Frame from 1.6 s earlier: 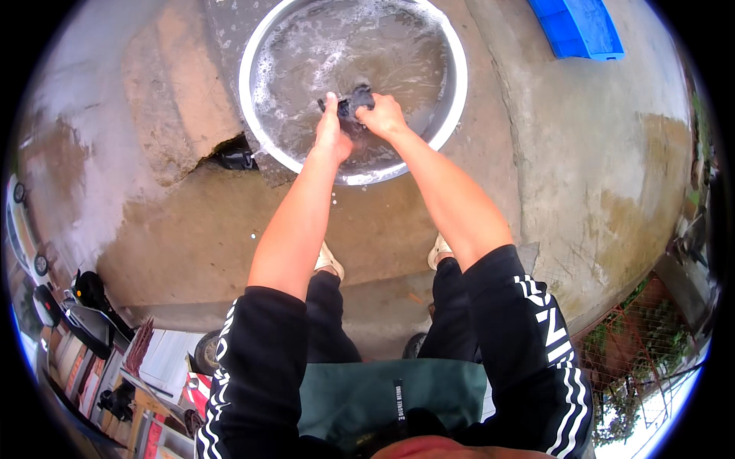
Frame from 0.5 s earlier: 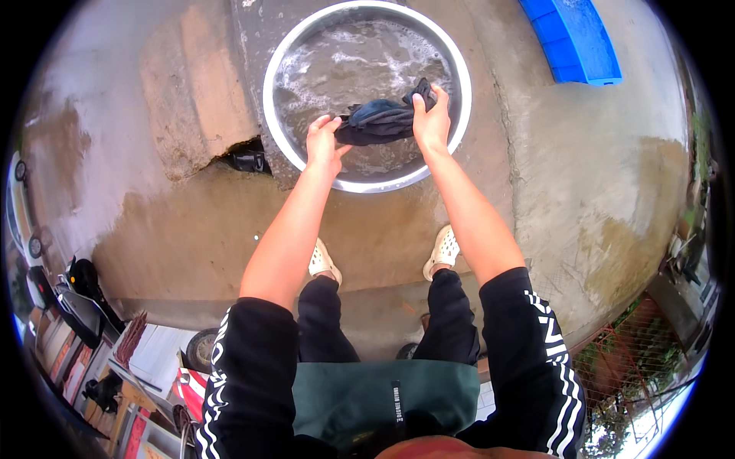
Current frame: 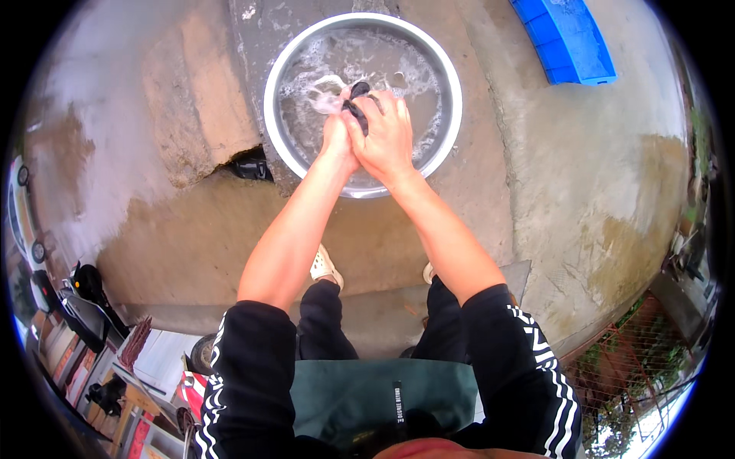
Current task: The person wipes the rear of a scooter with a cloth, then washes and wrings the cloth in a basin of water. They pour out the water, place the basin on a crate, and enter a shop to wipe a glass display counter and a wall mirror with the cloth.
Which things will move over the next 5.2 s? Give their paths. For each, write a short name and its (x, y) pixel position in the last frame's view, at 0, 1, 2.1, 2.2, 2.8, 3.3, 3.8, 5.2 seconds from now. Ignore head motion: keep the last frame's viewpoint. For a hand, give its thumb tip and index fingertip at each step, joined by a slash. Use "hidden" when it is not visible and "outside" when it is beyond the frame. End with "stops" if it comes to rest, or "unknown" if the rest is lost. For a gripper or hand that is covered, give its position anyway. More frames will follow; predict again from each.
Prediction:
dark cloth: (358, 108) (345, 118) (345, 130) (352, 117) (365, 144) (377, 124) (378, 124) (393, 154)
left hand: (337, 91)/(366, 95) (333, 103)/(361, 104) (339, 115)/(364, 113) (346, 109)/(367, 102) (342, 123)/(361, 132) (360, 106)/(377, 119) (350, 125)/(361, 135) (371, 143)/(393, 138)
right hand: (345, 120)/(354, 105) (337, 144)/(338, 123) (343, 149)/(350, 115) (345, 131)/(359, 105) (379, 134)/(380, 124) (382, 104)/(388, 103) (384, 142)/(402, 118) (399, 134)/(408, 113)

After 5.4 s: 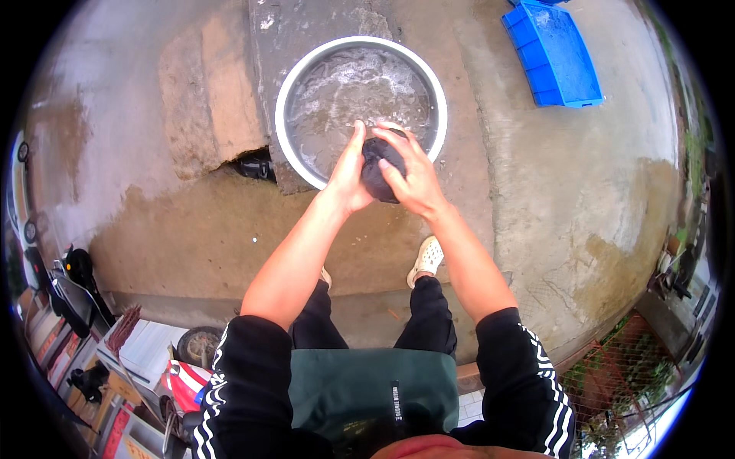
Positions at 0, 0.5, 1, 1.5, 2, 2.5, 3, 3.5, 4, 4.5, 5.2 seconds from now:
dark cloth: (382, 168) (376, 158) (376, 150) (367, 166) (382, 150) (372, 132) (367, 130) (386, 154) (398, 149) (380, 133) (373, 161)
left hand: (357, 126)/(397, 137) (368, 115)/(392, 120) (342, 160)/(330, 159) (337, 150)/(348, 156) (359, 127)/(387, 130) (348, 141)/(341, 133) (349, 171)/(354, 173) (356, 129)/(377, 128) (354, 115)/(406, 126) (353, 102)/(380, 102) (339, 78)/(392, 84)
right hand: (385, 163)/(385, 135) (389, 118)/(381, 121) (384, 136)/(398, 121) (366, 150)/(373, 141) (370, 156)/(388, 132) (390, 136)/(407, 138) (384, 152)/(382, 146) (391, 162)/(418, 145) (402, 115)/(413, 103) (358, 126)/(376, 105) (339, 156)/(351, 109)

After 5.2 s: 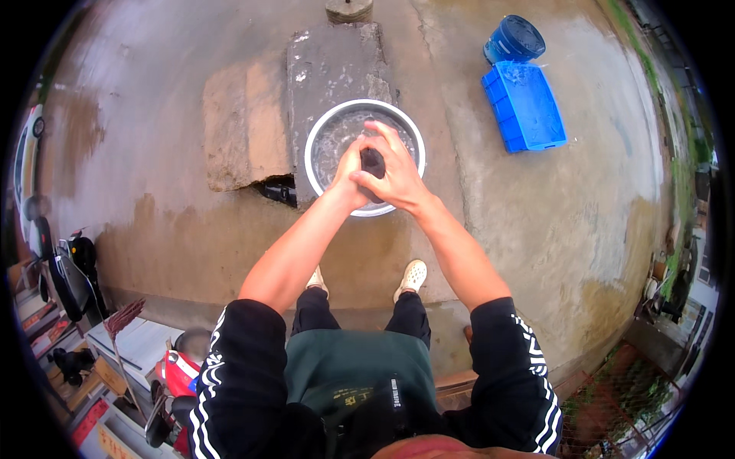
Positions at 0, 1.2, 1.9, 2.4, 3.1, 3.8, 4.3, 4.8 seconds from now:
dark cloth: (372, 169) hidden (411, 171) (418, 153) (436, 170) (429, 150) (430, 160) (367, 168)
round metal basin: (365, 157) (365, 157) (365, 157) (365, 157) (365, 157) (359, 159) (343, 174) (241, 211)
left hand: (360, 133)/(383, 137) (424, 244)/(432, 221) (394, 144)/(405, 119) (412, 123)/(434, 107) (360, 152)/(354, 113) (318, 168)/(309, 170) (305, 187)/(300, 183) (214, 229)/(210, 226)
right hand: (361, 161)/(366, 145) (420, 204)/(381, 173) (398, 173)/(402, 159) (390, 167)/(393, 167) (424, 175)/(414, 167) (421, 154)/(424, 151) (425, 160)/(424, 160) (359, 169)/(358, 172)

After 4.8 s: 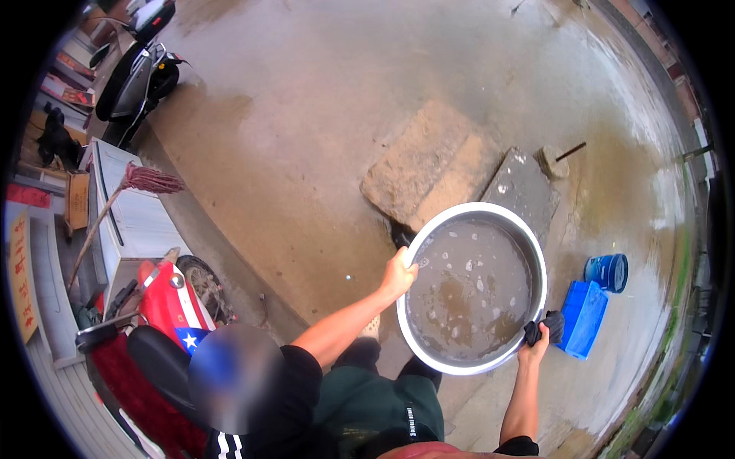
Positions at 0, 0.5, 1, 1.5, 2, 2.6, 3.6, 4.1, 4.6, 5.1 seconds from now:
dark cloth: (547, 328) (496, 201) (355, 86) (302, 26) outside outside outside (215, 39) (135, 91) (123, 133)
round metal basin: (472, 288) (386, 155) (308, 68) (283, 32) (275, 16) outside outside outside outside outside
left hand: (416, 264)/(411, 257) (306, 114)/(305, 108) (267, 40)/(268, 38) (265, 20)/(265, 21) (255, 22)/(257, 22) (262, 7)/(260, 9) outside outside outside/(236, 1) (236, 14)/(233, 27)
right hand: (542, 324)/(538, 324) (488, 195)/(483, 196) (354, 80)/(356, 86) (301, 25)/(307, 28) outside outside outside (209, 37)/(210, 45) (138, 84)/(138, 91) (123, 123)/(126, 132)

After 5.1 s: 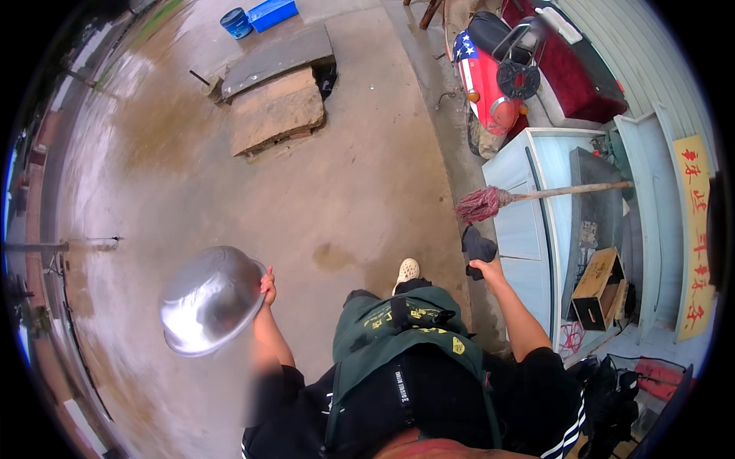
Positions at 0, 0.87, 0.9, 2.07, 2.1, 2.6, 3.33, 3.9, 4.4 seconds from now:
dark cloth: (478, 249) (482, 60) (477, 54) outside outside outside outside outside outside
round metal basin: (212, 301) (283, 46) (290, 38) (319, 6) (317, 5) (312, 3) (293, 25) (285, 26) (285, 26)
left hand: (256, 275)/(272, 267) (305, 71)/(303, 74) (307, 63)/(306, 67) (329, 8)/(329, 11) (329, 7)/(329, 10) (324, 4)/(326, 7) (304, 26)/(306, 30) (319, 8)/(319, 11) outside
right hand: (473, 265)/(476, 259) (476, 65)/(477, 67) (472, 59)/(473, 60) outside outside outside outside outside outside

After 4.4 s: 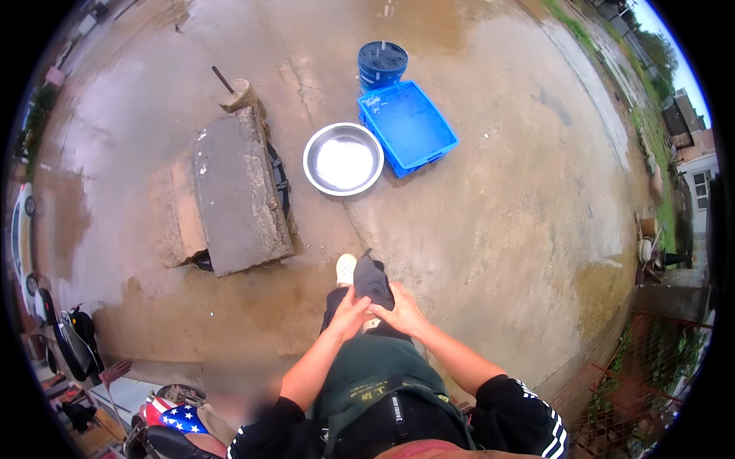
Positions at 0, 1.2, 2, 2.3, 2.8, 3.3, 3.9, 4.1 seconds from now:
dark cloth: (372, 283) (289, 331) (291, 281) (296, 276) (304, 266) (294, 277) (249, 408) (234, 412)
round metal basin: (343, 158) (343, 158) (380, 118) (388, 113) (399, 113) stops
left hand: (367, 297)/(366, 282) (273, 330)/(285, 323) (273, 278)/(287, 277) (279, 270)/(292, 271) (286, 260)/(300, 264) (275, 275)/(290, 272) (233, 412)/(242, 402) (219, 415)/(227, 406)
right hand: (373, 308)/(388, 283) (366, 190)/(373, 195) (396, 150)/(397, 152) (404, 142)/(404, 144) (411, 139)/(411, 144) (409, 158)/(409, 168) (370, 274)/(370, 277) (331, 287)/(332, 287)

